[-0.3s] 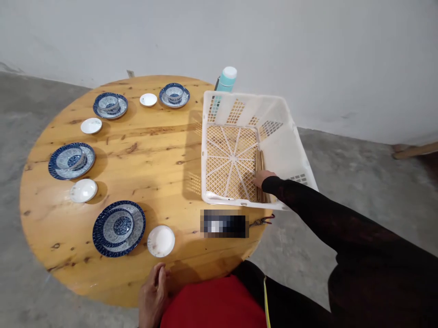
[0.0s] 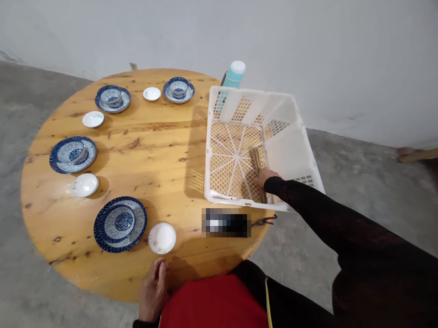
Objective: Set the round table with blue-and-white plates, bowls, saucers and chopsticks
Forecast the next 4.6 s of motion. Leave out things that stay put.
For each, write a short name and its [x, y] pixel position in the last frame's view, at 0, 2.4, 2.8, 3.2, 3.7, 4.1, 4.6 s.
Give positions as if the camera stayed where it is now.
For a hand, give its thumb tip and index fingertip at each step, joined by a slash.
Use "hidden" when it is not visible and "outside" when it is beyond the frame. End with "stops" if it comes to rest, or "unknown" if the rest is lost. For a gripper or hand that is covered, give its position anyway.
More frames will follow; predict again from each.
bundle of wooden chopsticks: [258, 171] [203, 238] [183, 275] [181, 269] [180, 263] [179, 258] [178, 255]
left hand: [165, 264]/[166, 263] [217, 261]/[209, 246] [188, 265]/[191, 263] [185, 265]/[187, 265] [177, 256]/[188, 256] [177, 249]/[185, 250] [179, 249]/[182, 248]
right hand: [254, 179]/[260, 176] [180, 255]/[191, 254] [163, 286]/[179, 286] [182, 286]/[186, 269] [186, 278]/[187, 267] [186, 274]/[189, 265] [180, 273]/[184, 264]

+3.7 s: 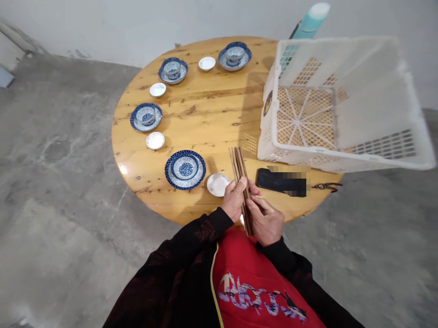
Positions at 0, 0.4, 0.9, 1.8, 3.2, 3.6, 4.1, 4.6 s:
bundle of wooden chopsticks: [242, 190] [240, 188] [239, 186] [207, 176] [216, 191] [213, 199] [214, 204] [211, 204]
pair of wooden chopsticks: hidden hidden hidden [249, 175] [233, 176] [227, 177] [227, 181] [223, 184]
left hand: [248, 175]/[251, 184] [245, 173]/[247, 180] [246, 174]/[244, 180] [216, 172]/[215, 181] [228, 200]/[228, 201] [222, 209]/[221, 217] [220, 213]/[221, 220] [220, 213]/[222, 222]
right hand: [248, 200]/[246, 197] [247, 198]/[247, 198] [242, 197]/[242, 197] [243, 186]/[244, 186] [228, 184]/[229, 187] [222, 187]/[224, 190] [226, 166]/[230, 168] [220, 170]/[226, 172]

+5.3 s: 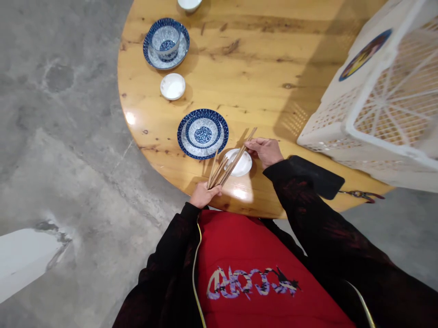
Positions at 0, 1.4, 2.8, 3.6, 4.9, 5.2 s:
bundle of wooden chopsticks: [214, 175] [205, 182] [111, 204] [105, 142] [123, 71] [132, 87]
pair of wooden chopsticks: hidden hidden [120, 200] [112, 137] [117, 92] [131, 90]
left hand: [221, 187]/[220, 195] [207, 190]/[200, 199] [113, 211]/[125, 213] [107, 142]/[122, 153] [119, 74]/[127, 91] [125, 93]/[135, 98]
right hand: [241, 143]/[249, 149] [230, 198]/[227, 197] [107, 207]/[120, 211] [102, 134]/[114, 147] [120, 91]/[121, 93] [133, 82]/[140, 91]

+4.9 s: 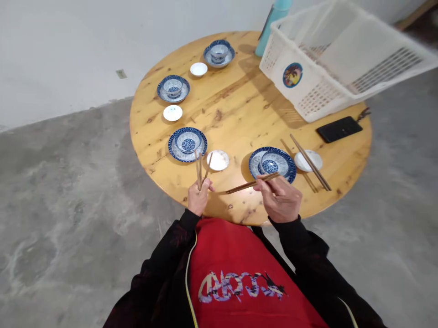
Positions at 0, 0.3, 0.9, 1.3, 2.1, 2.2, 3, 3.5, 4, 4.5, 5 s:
bundle of wooden chopsticks: [202, 175] [204, 181] [201, 181] [202, 180] [204, 181] [204, 180] [204, 181] [203, 181] [203, 180] [189, 177] [214, 186]
pair of wooden chopsticks: [249, 185] [248, 175] [219, 159] [218, 158] stops
left hand: [208, 178]/[212, 186] [209, 190]/[210, 188] [209, 184]/[212, 193] [210, 183]/[213, 192] [212, 183]/[215, 193] [212, 183]/[214, 193] [213, 183]/[214, 194] [210, 181]/[213, 192] [210, 181]/[212, 192] [195, 179]/[200, 189] [222, 183]/[231, 196]
right hand: [261, 180]/[255, 182] [260, 167]/[259, 169] [221, 145]/[226, 148] [217, 145]/[222, 149] [216, 145]/[222, 149] [217, 146]/[222, 149] [218, 146]/[223, 149] [219, 145]/[221, 149] [218, 143]/[221, 149] [239, 145]/[237, 149] [217, 172]/[219, 180]

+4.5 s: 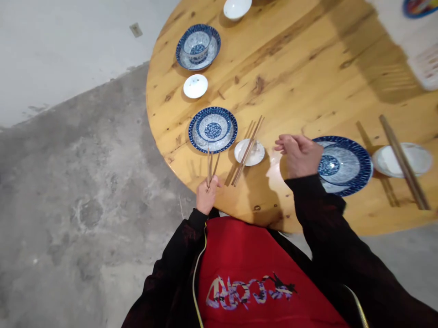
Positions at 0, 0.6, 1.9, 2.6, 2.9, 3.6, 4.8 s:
bundle of wooden chopsticks: [210, 171] [242, 193] [118, 188] [135, 123] [147, 107] [146, 89] [171, 84]
pair of wooden chopsticks: hidden hidden [165, 123] [151, 111] [174, 96] [171, 94] [199, 93]
left hand: [217, 175]/[223, 185] [253, 192]/[261, 202] [116, 180]/[135, 178] [138, 124]/[154, 134] [147, 110]/[157, 114] [142, 94]/[137, 104] [167, 93]/[162, 97]
right hand: [283, 135]/[278, 138] [249, 179]/[249, 186] [151, 118]/[157, 124] [151, 104]/[147, 110] [172, 83]/[172, 88] [177, 78]/[180, 85] [210, 79]/[208, 83]

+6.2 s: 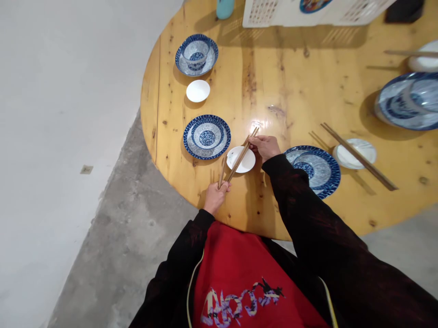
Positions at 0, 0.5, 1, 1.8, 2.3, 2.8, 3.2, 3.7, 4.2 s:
left hand: [227, 183]/[229, 191] [226, 182]/[229, 190] [221, 181]/[223, 189] [227, 181]/[224, 175] [224, 181]/[226, 178] [231, 181]/[230, 173] [231, 181]/[231, 175] [230, 180]/[230, 176] [223, 178]/[223, 178]
right hand: [245, 138]/[249, 143] [246, 139]/[250, 145] [253, 134]/[252, 145] [250, 165]/[247, 166] [244, 161]/[242, 161] [245, 160]/[242, 160] [240, 157]/[240, 158] [243, 156]/[241, 158] [252, 130]/[255, 137]

